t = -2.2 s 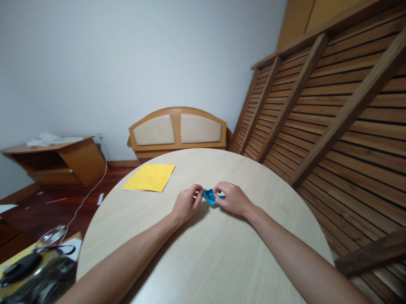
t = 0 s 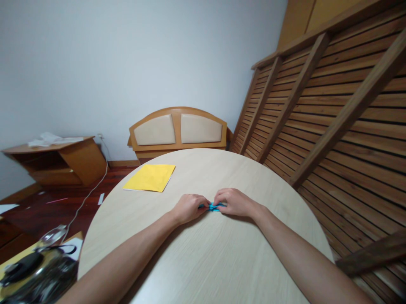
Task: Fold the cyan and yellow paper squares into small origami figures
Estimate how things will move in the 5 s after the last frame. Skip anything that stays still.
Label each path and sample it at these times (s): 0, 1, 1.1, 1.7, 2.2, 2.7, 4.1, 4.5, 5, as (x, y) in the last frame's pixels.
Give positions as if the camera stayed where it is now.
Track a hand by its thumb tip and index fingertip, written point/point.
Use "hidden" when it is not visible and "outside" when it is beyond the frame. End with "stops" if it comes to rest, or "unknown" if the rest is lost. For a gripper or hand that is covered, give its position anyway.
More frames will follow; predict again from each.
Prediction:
cyan origami paper: (213, 207) (213, 200) (212, 199) (210, 192) (207, 196) (208, 194) (211, 199) stops
left hand: (206, 208)/(210, 210) (207, 209)/(216, 208) (207, 209)/(215, 204) (205, 201)/(206, 200) (205, 199)/(205, 200) (206, 202)/(206, 200) (202, 201)/(207, 199) (203, 202)/(207, 199) (202, 198)/(204, 197)

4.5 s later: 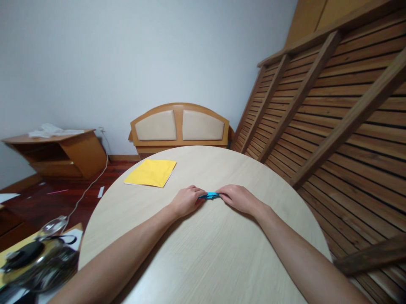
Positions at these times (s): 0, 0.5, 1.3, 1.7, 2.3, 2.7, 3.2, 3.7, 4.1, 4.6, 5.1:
cyan origami paper: (211, 195) (210, 195) (211, 196) (212, 195) (209, 198) (211, 195) (210, 192) (219, 174) (230, 163) (243, 159) (239, 159)
left hand: (204, 199)/(207, 196) (203, 196)/(205, 195) (205, 197)/(207, 195) (203, 196)/(206, 194) (206, 199)/(206, 199) (203, 198)/(205, 195) (200, 194)/(204, 188) stops
right hand: (221, 195)/(215, 196) (215, 194)/(210, 192) (214, 194)/(212, 195) (217, 195)/(214, 194) (211, 199)/(210, 199) (217, 198)/(214, 195) (224, 193)/(223, 195) (234, 177)/(232, 177) (238, 168)/(238, 166) (245, 167)/(247, 162) (244, 168)/(247, 160)

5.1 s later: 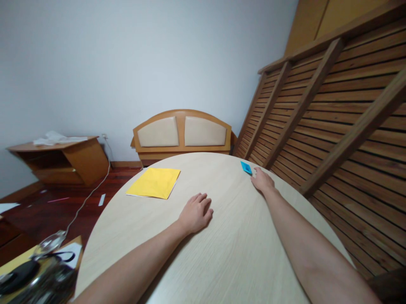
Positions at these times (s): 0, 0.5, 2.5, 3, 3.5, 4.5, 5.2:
yellow paper square: (155, 183) (155, 183) (173, 180) (218, 215) (225, 224) (221, 222) (221, 220)
left hand: (212, 210)/(211, 201) (212, 210)/(212, 202) (184, 186)/(185, 187) (234, 237)/(238, 236) (217, 220)/(214, 204) (210, 212)/(210, 198) (205, 207)/(206, 194)
right hand: (252, 177)/(254, 169) (232, 192)/(232, 181) (226, 208)/(223, 197) (232, 200)/(230, 188) (230, 201)/(226, 186) (218, 212)/(221, 195) (216, 213)/(218, 197)

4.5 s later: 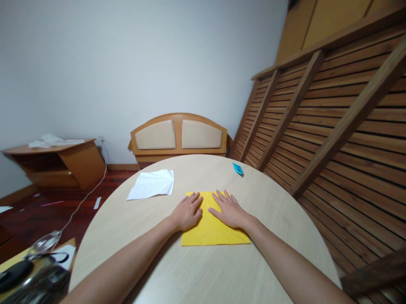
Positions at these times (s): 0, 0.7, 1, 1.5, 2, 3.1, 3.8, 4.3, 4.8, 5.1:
yellow paper square: (212, 218) (211, 216) (211, 217) (209, 213) (208, 213) (209, 211) (211, 209) (208, 204) stops
left hand: (201, 209)/(202, 196) (197, 205)/(198, 192) (204, 210)/(206, 198) (202, 206)/(200, 194) (197, 206)/(195, 194) (203, 209)/(202, 196) (203, 218)/(205, 201) (204, 225)/(207, 205) (194, 220)/(199, 218) (190, 221)/(192, 221)
right hand: (208, 208)/(213, 193) (207, 209)/(209, 195) (208, 210)/(208, 195) (211, 204)/(212, 192) (203, 218)/(203, 200) (210, 208)/(209, 195) (212, 210)/(211, 197) (212, 230)/(208, 204) (217, 227)/(211, 204) (226, 227)/(217, 204)

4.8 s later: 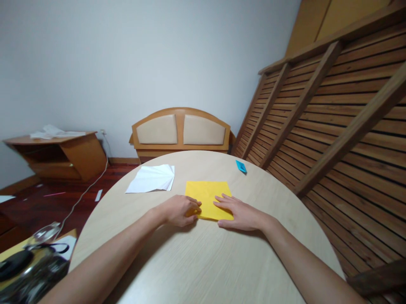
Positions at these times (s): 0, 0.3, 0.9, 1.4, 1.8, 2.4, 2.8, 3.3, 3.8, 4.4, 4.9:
left hand: (195, 219)/(200, 217) (191, 220)/(193, 219) (192, 199)/(190, 202) (192, 201)/(192, 188) (190, 194)/(187, 177) (191, 199)/(186, 179) (188, 201)/(184, 180) (204, 207)/(203, 192) (205, 209)/(204, 196) (207, 216)/(208, 200) (204, 217)/(205, 200)
right hand: (219, 227)/(213, 203) (229, 228)/(219, 203) (229, 204)/(227, 207) (231, 194)/(232, 201) (229, 191)/(230, 196) (229, 192)/(231, 196) (228, 194)/(228, 191) (219, 197)/(219, 186) (215, 204)/(216, 192) (211, 207)/(212, 194) (213, 210)/(208, 200)

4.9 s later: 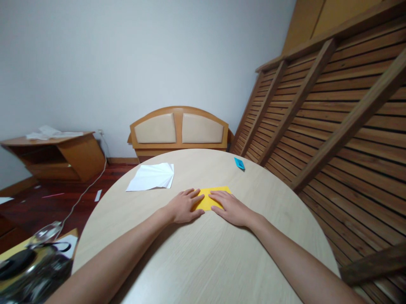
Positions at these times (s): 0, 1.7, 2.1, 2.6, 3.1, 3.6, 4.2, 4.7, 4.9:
right hand: (212, 205)/(208, 195) (215, 208)/(215, 213) (213, 211)/(209, 209) (215, 199)/(214, 201) (214, 196)/(213, 185) (215, 194)/(214, 185) (206, 204)/(201, 193) (211, 201)/(213, 188) (209, 205)/(212, 190)

